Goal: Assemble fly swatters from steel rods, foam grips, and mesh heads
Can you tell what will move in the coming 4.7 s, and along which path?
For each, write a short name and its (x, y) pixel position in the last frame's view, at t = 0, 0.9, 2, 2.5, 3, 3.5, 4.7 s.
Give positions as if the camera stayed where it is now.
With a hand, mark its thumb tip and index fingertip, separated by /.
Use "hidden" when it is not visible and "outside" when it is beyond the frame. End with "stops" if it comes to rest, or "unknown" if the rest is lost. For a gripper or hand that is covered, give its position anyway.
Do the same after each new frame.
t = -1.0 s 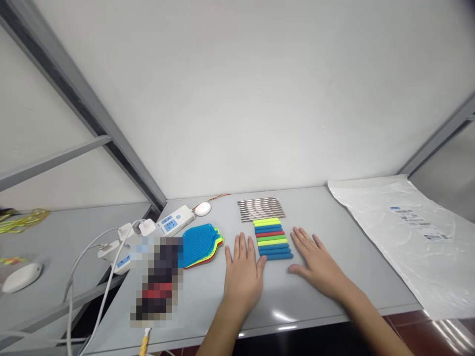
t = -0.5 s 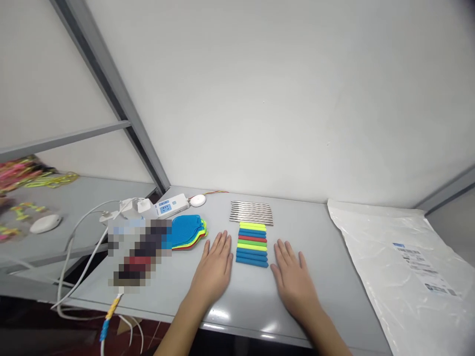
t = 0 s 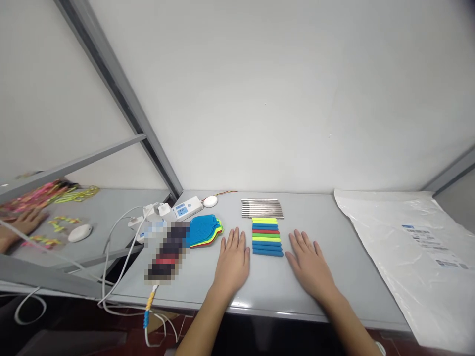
blue foam grip: (268, 253) (268, 253) (259, 259) (241, 257) (246, 252) (323, 255) (313, 246)
telescopic steel rod: (260, 200) (260, 200) (260, 200) (254, 199) (260, 183) (349, 218) (326, 225)
left hand: (247, 248)/(245, 232) (245, 248)/(245, 232) (253, 254)/(253, 251) (240, 249)/(239, 251) (243, 249)/(248, 250) (335, 253)/(323, 259) (323, 242)/(317, 252)
right hand: (288, 252)/(290, 235) (288, 252)/(290, 235) (271, 207)/(268, 210) (241, 199)/(241, 201) (252, 183)/(253, 184) (401, 181)/(374, 204) (329, 213)/(320, 218)

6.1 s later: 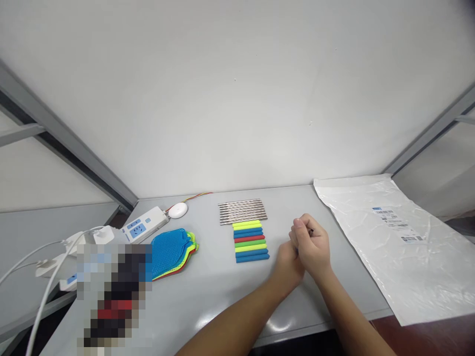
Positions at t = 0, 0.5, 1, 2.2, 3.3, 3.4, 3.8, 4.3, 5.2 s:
blue foam grip: hidden hidden (301, 250) (289, 290) (304, 255) (303, 255) (303, 254) (303, 256) hidden
telescopic steel rod: (311, 232) (308, 228) (316, 231) (311, 246) (287, 240) (286, 240) (286, 240) (286, 241) (272, 261)
blue mesh swatter head: (168, 251) (168, 251) (168, 251) (168, 251) (171, 250) (171, 250) (167, 258) (164, 264) (233, 323)
left hand: (309, 248)/(310, 254) (308, 247)/(311, 254) (308, 252)/(313, 256) (286, 317)/(277, 319) (183, 250)/(186, 245) (184, 249)/(186, 245) (190, 256)/(190, 246) (173, 288)/(184, 262) (233, 271)/(237, 282)
right hand: (297, 220)/(302, 236) (296, 220)/(302, 235) (303, 221)/(308, 237) (301, 229)/(291, 237) (293, 254)/(297, 252) (292, 254)/(296, 251) (292, 253)/(296, 252) (292, 254)/(296, 252) (291, 261)/(285, 255)

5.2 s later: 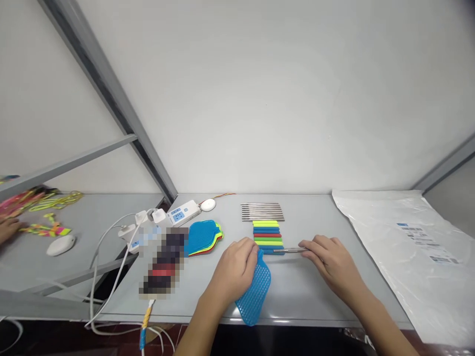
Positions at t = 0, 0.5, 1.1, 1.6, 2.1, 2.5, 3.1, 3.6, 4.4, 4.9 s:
telescopic steel rod: (288, 250) (283, 252) (284, 257) (285, 256) (278, 261) (280, 259) (257, 264) (252, 281) (279, 261) (237, 246)
blue mesh swatter head: (253, 291) (248, 290) (246, 283) (250, 269) (236, 258) (236, 258) (212, 248) (203, 263) (229, 233) (165, 213)
left hand: (256, 248)/(259, 259) (259, 251)/(258, 262) (262, 253)/(259, 264) (258, 240)/(257, 238) (241, 245)/(243, 246) (243, 247)/(244, 248) (228, 249)/(244, 242) (231, 260)/(246, 267) (271, 250)/(284, 261) (227, 237)/(243, 243)
right hand: (305, 251)/(300, 247) (300, 251)/(298, 247) (301, 253)/(301, 250) (298, 256)/(299, 255) (290, 263)/(297, 267) (292, 262)/(302, 267) (275, 272)/(273, 275) (267, 289)/(270, 302) (295, 275)/(289, 279) (282, 271)/(285, 282)

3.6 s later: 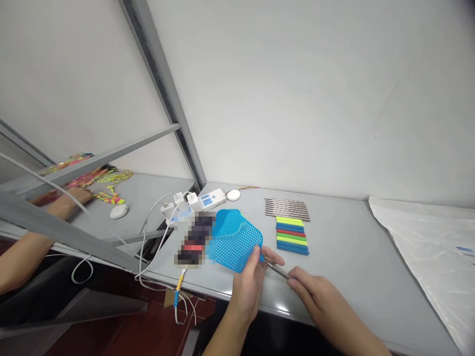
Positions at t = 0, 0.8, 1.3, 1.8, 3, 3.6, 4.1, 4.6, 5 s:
blue foam grip: hidden hidden hidden hidden hidden hidden (350, 261) (337, 263) (327, 263)
telescopic steel rod: (277, 270) (306, 257) (265, 235) (259, 225) (238, 212) (238, 207) (226, 201) (225, 195) (240, 206)
blue mesh swatter head: (235, 243) (254, 221) (204, 193) (182, 180) (145, 159) (153, 160) (156, 151) (152, 135) (168, 151)
left hand: (259, 246)/(273, 255) (300, 244)/(312, 258) (257, 224)/(272, 233) (246, 213)/(259, 223) (243, 208)/(255, 218) (286, 222)/(300, 231) (265, 213)/(279, 220) (283, 221)/(294, 233) (284, 225)/(298, 225)
right hand: (291, 280)/(293, 293) (321, 274)/(314, 277) (309, 267)/(310, 278) (323, 268)/(329, 282) (341, 263)/(341, 267) (339, 258)/(337, 258) (347, 263)/(348, 264) (334, 265)/(335, 272) (327, 266)/(329, 275)

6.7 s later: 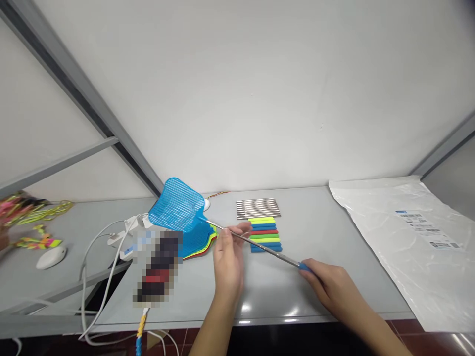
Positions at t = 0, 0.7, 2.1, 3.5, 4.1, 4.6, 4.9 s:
blue foam grip: (305, 267) (296, 271) hidden (322, 250) stops
telescopic steel rod: (252, 242) (277, 258) (315, 223) hidden hidden (309, 223) (309, 223)
blue mesh swatter head: (177, 207) (235, 229) (301, 202) stops
blue foam grip: (266, 250) (266, 250) (266, 250) (266, 250) (279, 260) (271, 266) (284, 270)
telescopic steel rod: (256, 200) (256, 200) (256, 200) (246, 198) (293, 221) (304, 251) (318, 253)
left hand: (231, 231)/(246, 233) (232, 230)/(226, 219) (256, 242)/(260, 234) (255, 255)/(254, 251) (265, 268)/(265, 267) (274, 269)/(274, 264) (284, 265)/(289, 256)
right hand: (304, 271)/(311, 282) (294, 274)/(304, 287) (320, 229)/(320, 236) (247, 198)/(250, 199) (300, 218)/(297, 216) (310, 240)/(306, 249) (331, 235)/(327, 261)

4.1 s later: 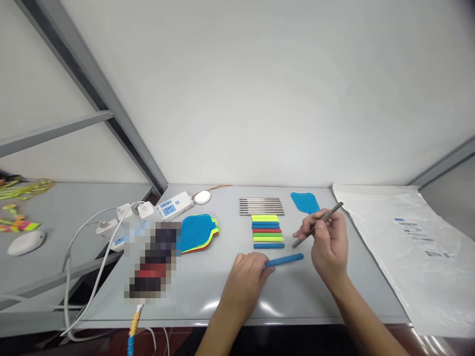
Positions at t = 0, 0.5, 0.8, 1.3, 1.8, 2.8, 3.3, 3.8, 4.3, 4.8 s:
blue foam grip: (284, 260) (278, 266) (290, 271) (290, 264) hidden hidden hidden hidden hidden (286, 267)
telescopic steel rod: (318, 224) (323, 257) (354, 265) (352, 262) (333, 259) (302, 242) (297, 245) (293, 247) (298, 250) (320, 256)
left hand: (270, 267)/(269, 266) (282, 270)/(283, 265) (292, 267)/(297, 258) (295, 268)/(300, 264) (293, 270)/(300, 270) (290, 262)/(298, 249) (290, 269)/(296, 246) (292, 266)/(292, 242) (291, 265)/(296, 247) (268, 254)/(281, 260)
right hand: (317, 221)/(314, 218) (322, 243)/(317, 252) (356, 242)/(348, 269) (340, 236)/(339, 263) (321, 238)/(324, 266) (291, 239)/(289, 258) (288, 247)/(275, 261) (283, 247)/(272, 258) (287, 249)/(280, 262) (326, 223)/(331, 248)

